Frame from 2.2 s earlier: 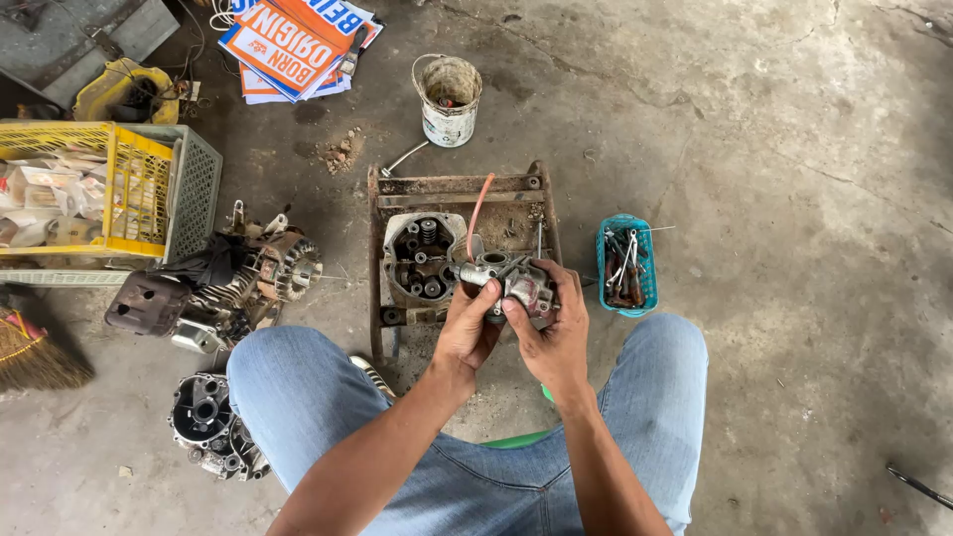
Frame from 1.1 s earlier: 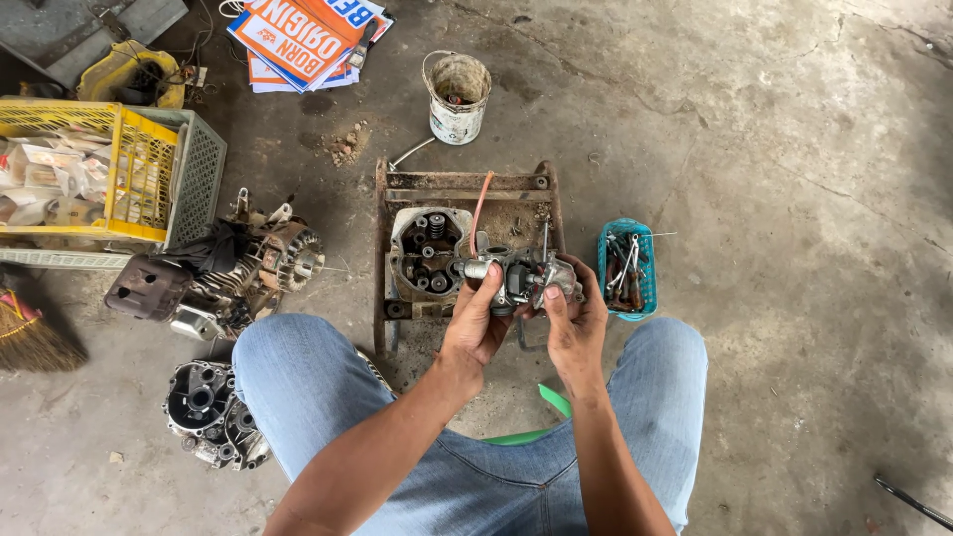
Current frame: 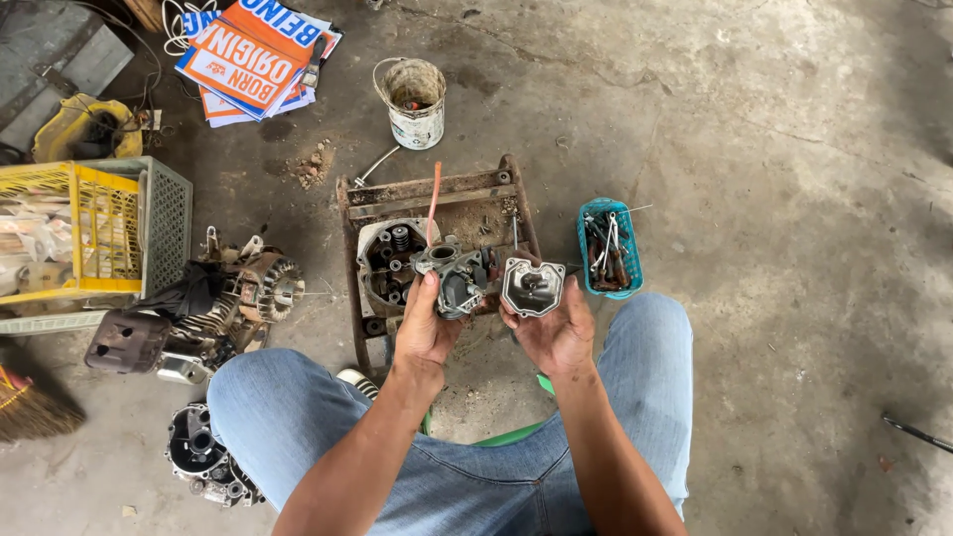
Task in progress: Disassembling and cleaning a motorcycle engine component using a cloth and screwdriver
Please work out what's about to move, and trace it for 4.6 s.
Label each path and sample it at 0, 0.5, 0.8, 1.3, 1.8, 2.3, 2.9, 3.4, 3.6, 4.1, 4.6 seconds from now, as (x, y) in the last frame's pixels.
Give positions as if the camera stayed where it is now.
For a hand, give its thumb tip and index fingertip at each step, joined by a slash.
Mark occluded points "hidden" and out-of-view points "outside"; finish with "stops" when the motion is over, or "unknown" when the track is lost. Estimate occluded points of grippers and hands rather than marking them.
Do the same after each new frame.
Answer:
carburetor body with orange hose: (454, 281) (452, 283) (448, 284) (447, 285) (435, 280) (403, 272) (347, 291) (385, 288) (380, 280) (349, 254) (377, 271)
metal carburetor float bowl: (532, 287) (531, 295) (530, 295) (526, 298) (532, 297) (528, 304) (461, 307) (427, 294) (425, 286) (397, 263) (427, 267)
left hand: (430, 275)/(440, 259) (407, 268)/(446, 245) (403, 270)/(445, 246) (406, 265)/(450, 248) (390, 269)/(432, 241) (347, 262)/(408, 240) (296, 293)/(348, 261) (345, 281)/(383, 267) (343, 269)/(379, 267) (315, 237)/(341, 252) (353, 265)/(356, 267)
right hand: (576, 279)/(522, 255) (568, 281)/(515, 259) (565, 275)/(512, 260) (549, 289)/(510, 262) (553, 281)/(509, 267) (552, 277)/(512, 271) (453, 296)/(449, 300) (394, 290)/(403, 283) (397, 282)/(403, 278) (370, 245)/(376, 243) (403, 275)/(407, 268)

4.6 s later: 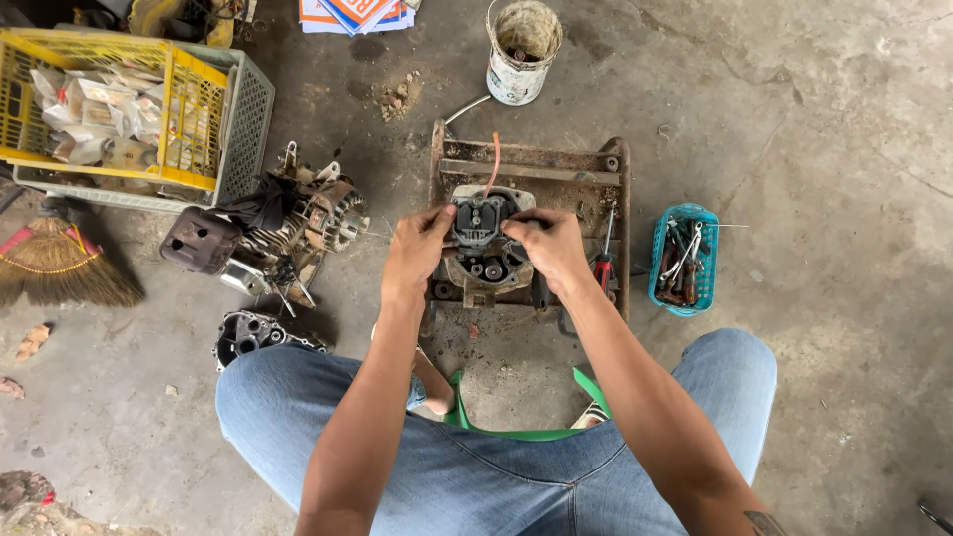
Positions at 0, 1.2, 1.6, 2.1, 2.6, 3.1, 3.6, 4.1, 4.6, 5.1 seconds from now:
metal carburetor float bowl: (529, 231) (526, 239) (531, 242) (575, 265) (575, 215) (612, 283) (619, 241) (601, 221) (631, 252) (664, 286)
black cloth: (267, 203) (267, 203) (267, 203) (267, 203) (267, 203) (267, 203) (267, 203) (267, 203) (283, 192) (268, 56)
left hand: (454, 207)/(452, 209) (450, 219)/(448, 217) (450, 214)/(446, 215) (537, 275)/(496, 229) (576, 246)/(559, 185) (620, 319)/(636, 242) (587, 222)/(611, 207) (570, 174)/(583, 178) (652, 277)/(663, 257) (654, 252)/(675, 264)
right hand: (502, 233)/(507, 225) (497, 240)/(503, 239) (497, 236)/(506, 237) (612, 225)/(565, 233) (678, 243)/(600, 231) (652, 282)/(639, 276) (619, 313)/(684, 242) (536, 261)/(607, 171) (307, 207)/(284, 165) (305, 41)/(270, 1)

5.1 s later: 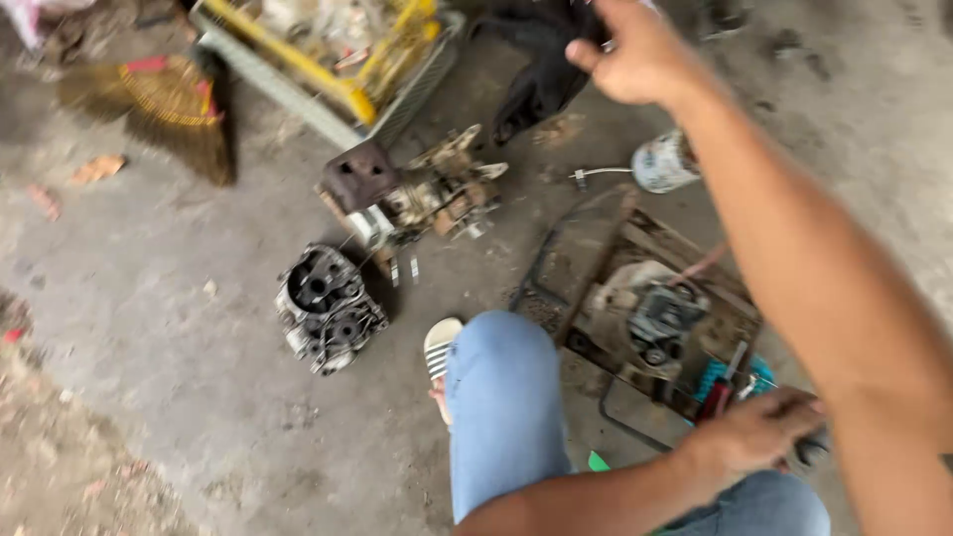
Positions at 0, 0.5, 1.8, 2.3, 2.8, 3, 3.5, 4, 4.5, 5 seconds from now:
metal carburetor float bowl: (809, 444) (835, 366) (801, 383) (788, 371) (811, 372) (847, 370) (826, 361) (779, 337) (790, 373) (795, 375)
black cloth: (545, 52) outside outside (878, 453) (794, 450) (782, 454) (740, 393) (905, 487) (768, 398) (733, 403)
left hand: (821, 409)/(821, 425) (829, 352)/(834, 323) (779, 401)/(795, 337) (771, 407)/(785, 344) (806, 415)/(813, 374) (840, 404)/(842, 353) (827, 374)/(825, 346) (770, 308)/(781, 300) (801, 341)/(779, 358) (803, 340)/(789, 365)
right hand: (585, 55)/(577, 5) outside outside (851, 456)/(853, 445) (790, 403)/(771, 398) (780, 414)/(774, 422) (750, 394)/(734, 373) (923, 451)/(897, 470) (776, 408)/(743, 395) (740, 397)/(718, 395)

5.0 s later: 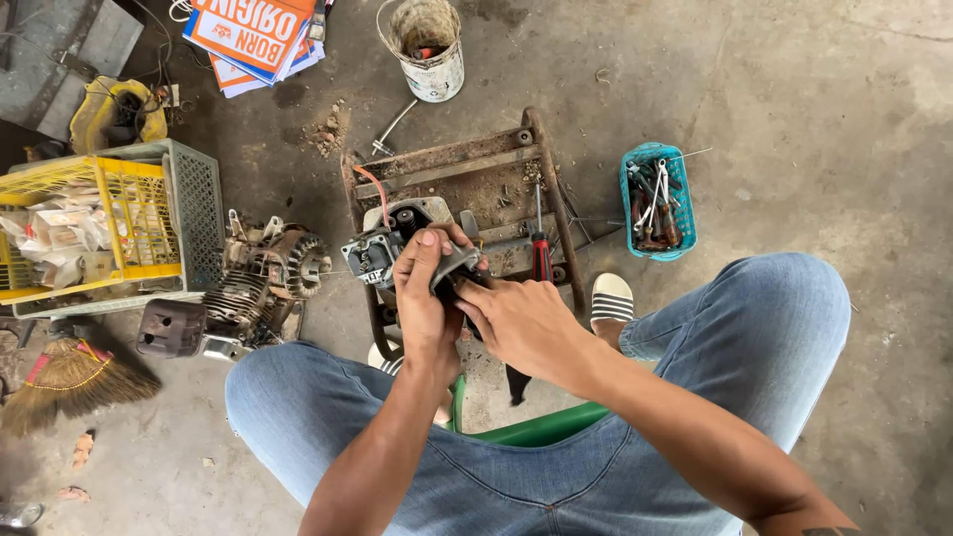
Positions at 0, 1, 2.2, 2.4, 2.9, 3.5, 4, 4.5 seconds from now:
metal carburetor float bowl: (454, 268) (448, 268) (414, 264) (412, 266) (438, 265) (441, 260) (463, 254) (462, 266)
black cloth: (476, 308) (470, 289) (496, 368) (491, 340) (480, 341) (465, 304) (484, 311) (479, 305)
left hand: (428, 238)/(447, 263) (422, 233)/(437, 255) (361, 232)/(388, 254) (362, 235)/(391, 256) (396, 241)/(420, 263) (402, 224)/(420, 246) (439, 237)/(461, 259) (429, 241)/(454, 261)
right hand: (470, 302)/(470, 307) (474, 305)/(449, 284) (476, 299)/(461, 328) (484, 298)/(456, 305) (455, 297)/(442, 314) (463, 301)/(449, 278) (470, 284)/(468, 284) (466, 294)/(458, 286)

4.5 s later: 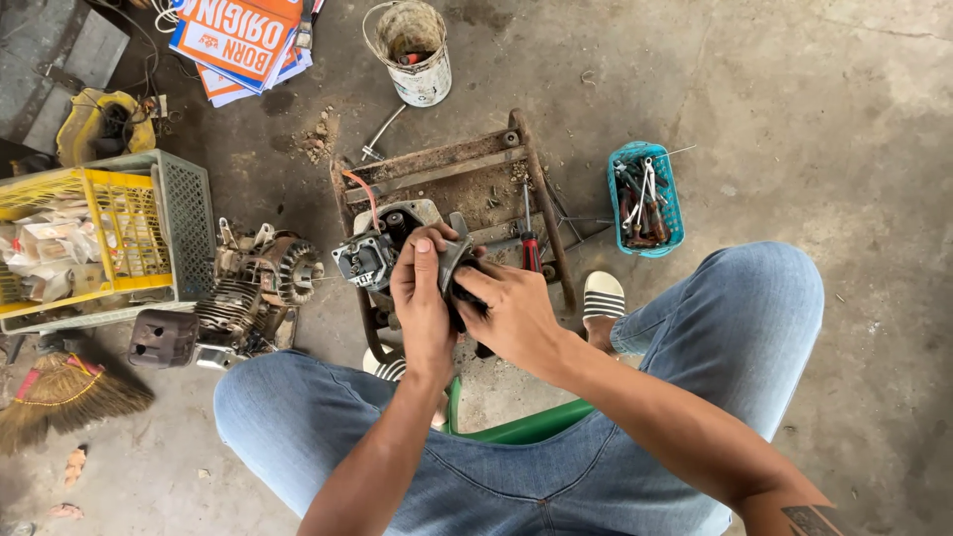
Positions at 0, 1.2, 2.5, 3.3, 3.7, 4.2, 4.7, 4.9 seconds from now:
metal carburetor float bowl: (454, 265) (438, 291) (444, 268) (405, 282) (428, 287) (424, 289) (399, 285) (429, 289)
black cloth: (472, 304) (483, 339) (471, 331) (480, 343) (465, 328) (464, 323) (456, 346) (453, 354)
left hand: (421, 241)/(447, 260) (405, 243)/(425, 264) (416, 241)/(454, 252) (361, 251)/(412, 260) (397, 255)/(445, 266) (381, 257)/(436, 260) (348, 261)/(404, 260) (388, 267)/(441, 266)
right hand: (459, 293)/(451, 285) (453, 317)/(455, 323) (468, 295)/(450, 284) (485, 330)/(456, 309) (473, 307)/(446, 297) (480, 301)/(468, 295) (452, 325)/(437, 329) (446, 323)/(437, 331)

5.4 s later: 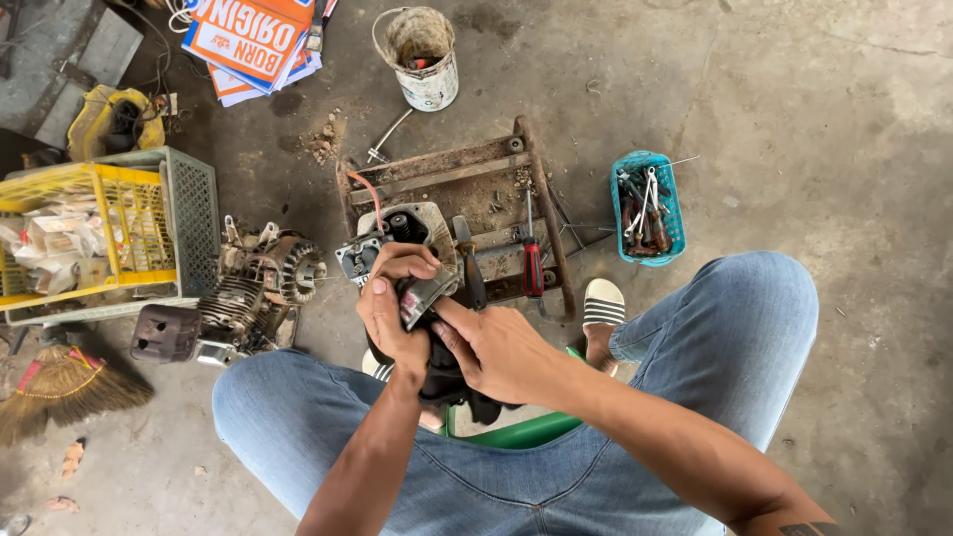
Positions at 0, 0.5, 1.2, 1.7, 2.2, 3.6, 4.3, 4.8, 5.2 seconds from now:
metal carburetor float bowl: (427, 293) (432, 295) (436, 290) (436, 290) (434, 292) (431, 282) (450, 263) (438, 265) (435, 261)
black cloth: (454, 375) (462, 361) (462, 358) (463, 357) (491, 370) (465, 307) (478, 343) (467, 341) (455, 321)
left hand: (379, 280)/(435, 275) (386, 267)/(446, 274) (391, 261)/(450, 270) (391, 262)/(450, 271) (394, 263)/(448, 273) (376, 251)/(436, 249) (450, 298)/(459, 234) (425, 261)/(442, 247) (434, 242)/(433, 241)
right hand: (446, 324)/(425, 311) (451, 318)/(445, 324) (450, 308)/(447, 318) (449, 313)/(458, 329) (454, 317)/(455, 338) (484, 299)/(455, 285) (458, 284)/(460, 302) (459, 316)/(450, 304) (468, 312)/(450, 293)

